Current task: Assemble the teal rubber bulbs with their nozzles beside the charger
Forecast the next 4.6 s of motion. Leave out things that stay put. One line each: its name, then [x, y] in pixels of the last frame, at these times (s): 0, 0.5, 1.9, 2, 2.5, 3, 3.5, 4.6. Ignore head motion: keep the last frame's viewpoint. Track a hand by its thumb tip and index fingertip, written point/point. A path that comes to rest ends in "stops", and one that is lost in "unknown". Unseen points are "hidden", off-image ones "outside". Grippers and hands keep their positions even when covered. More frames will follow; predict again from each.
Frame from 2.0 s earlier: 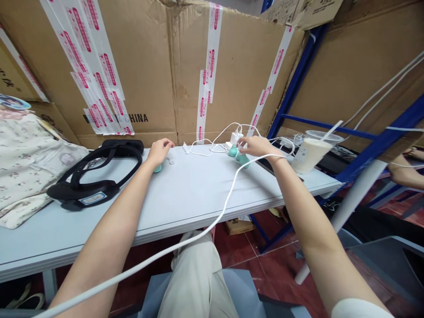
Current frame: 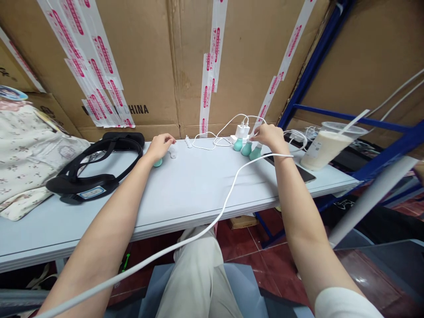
translucent plastic nozzle: [252, 136] [252, 134] [239, 126] [215, 140] [194, 143] [182, 139] [176, 132] [163, 129]
left hand: [173, 140]/[176, 144] [173, 140]/[176, 144] [167, 137]/[171, 141] [167, 138]/[171, 141] [169, 138]/[172, 143] [176, 140]/[176, 136] [177, 134]/[175, 131] [165, 126]/[165, 126]
right hand: [248, 138]/[254, 136] [248, 138]/[254, 135] [234, 126]/[236, 117] [213, 135]/[211, 130] [191, 138]/[193, 138] [184, 137]/[184, 138] [178, 134]/[176, 135] [184, 138]/[183, 139]

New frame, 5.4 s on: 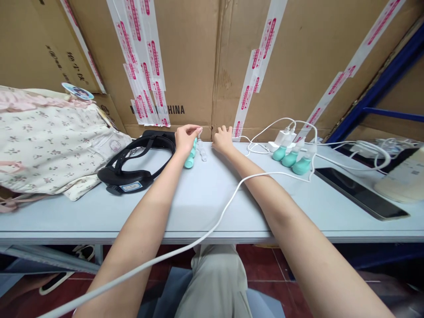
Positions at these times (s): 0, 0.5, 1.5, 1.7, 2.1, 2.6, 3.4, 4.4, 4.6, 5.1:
translucent plastic nozzle: [199, 131] [199, 130] hidden hidden hidden hidden [207, 141] [214, 136] [220, 137] [231, 142]
left hand: [201, 128]/[201, 128] [201, 127]/[201, 127] [217, 157]/[217, 152] [218, 157]/[217, 150] [211, 144]/[209, 140] [208, 141]/[206, 138] [211, 142]/[206, 135] [218, 130]/[211, 126] [226, 132]/[218, 128] [227, 146]/[232, 139]
right hand: [212, 140]/[213, 137] [212, 144]/[214, 140] [223, 138]/[223, 139] [224, 143]/[224, 143] [222, 142]/[223, 143] [221, 142]/[221, 139] [214, 139]/[212, 138] [217, 133]/[212, 135] [222, 135]/[221, 136] [233, 141]/[230, 136]

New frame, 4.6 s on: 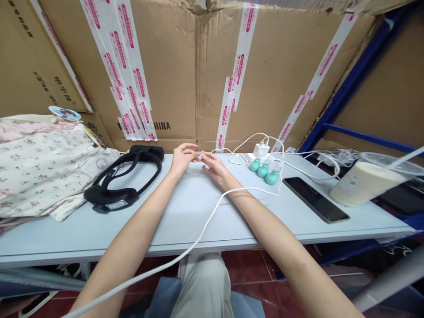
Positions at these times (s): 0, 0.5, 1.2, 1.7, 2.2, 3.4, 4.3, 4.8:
translucent plastic nozzle: [199, 156] [209, 160] [209, 159] [206, 159] [202, 156] hidden [204, 157] [190, 170]
left hand: [203, 153]/[198, 148] [206, 163]/[210, 157] [205, 161]/[208, 155] [206, 166]/[212, 159] [200, 156]/[200, 155] [177, 154]/[175, 149] [174, 153]/[174, 153] [175, 154]/[175, 153]
right hand: [201, 155]/[201, 155] [209, 161]/[208, 155] [209, 159]/[205, 158] [208, 163]/[205, 161] [204, 164]/[202, 155] [225, 169]/[222, 170] [200, 157]/[201, 154] [188, 173]/[187, 168]

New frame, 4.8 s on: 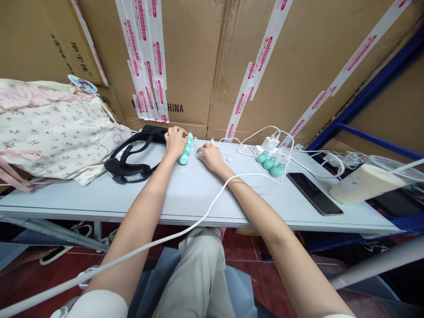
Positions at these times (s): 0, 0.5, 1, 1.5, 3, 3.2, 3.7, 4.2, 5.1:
translucent plastic nozzle: [200, 155] [204, 141] [199, 137] [189, 131] [213, 146] [212, 146] [214, 146] [214, 148] [215, 144]
left hand: [188, 137]/[188, 137] [206, 133]/[204, 144] [200, 135]/[201, 134] [191, 129]/[192, 129] [213, 142]/[217, 145] [212, 142]/[216, 145] [214, 144]/[217, 145] [217, 142]/[218, 146] [217, 140]/[219, 142]
right hand: [199, 157]/[198, 152] [203, 146]/[201, 139] [214, 139]/[209, 133] [206, 144]/[205, 143] [219, 143]/[217, 143] [218, 143]/[216, 142] [217, 144]/[215, 142] [216, 143]/[215, 143] [216, 142]/[214, 139]

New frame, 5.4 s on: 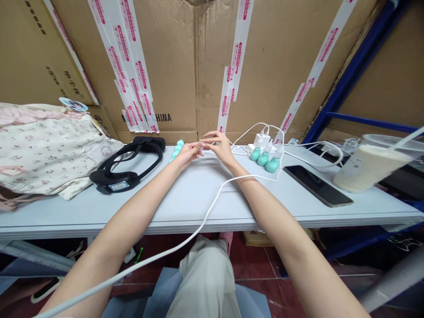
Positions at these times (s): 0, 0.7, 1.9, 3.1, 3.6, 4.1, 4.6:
left hand: [204, 141]/[206, 145] [203, 143]/[206, 146] [207, 146]/[207, 141] [205, 151]/[206, 138] [204, 152]/[205, 143] [203, 147]/[205, 147] [207, 143]/[206, 141]
right hand: [201, 142]/[200, 140] [203, 145]/[202, 141] [205, 146]/[207, 144] [203, 148]/[207, 145] [219, 165]/[213, 152] [210, 143]/[211, 141] [211, 136]/[211, 138]

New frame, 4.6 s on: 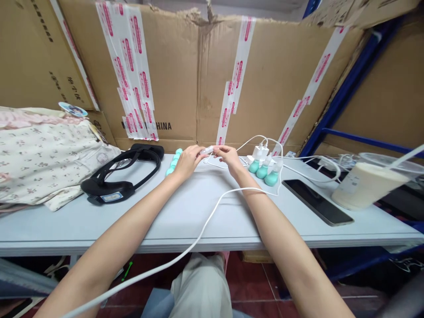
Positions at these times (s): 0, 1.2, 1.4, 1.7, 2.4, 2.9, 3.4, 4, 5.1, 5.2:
translucent plastic nozzle: [207, 151] [214, 161] [215, 165] [210, 155] [209, 151] [213, 149] [213, 146] [208, 156] [217, 152] [216, 154]
left hand: [207, 154]/[206, 151] [212, 164]/[212, 166] [213, 166]/[214, 167] [210, 157]/[212, 156] [208, 143]/[213, 156] [214, 151]/[211, 158] [214, 148]/[213, 155] [211, 150]/[208, 161] unknown
right hand: [211, 147]/[211, 148] [217, 165]/[220, 162] [218, 167]/[219, 164] [212, 156]/[213, 154] [212, 147]/[208, 147] [217, 145]/[209, 147] [215, 140]/[210, 143] [210, 148]/[207, 151] [219, 142]/[218, 151] [219, 142]/[218, 151]

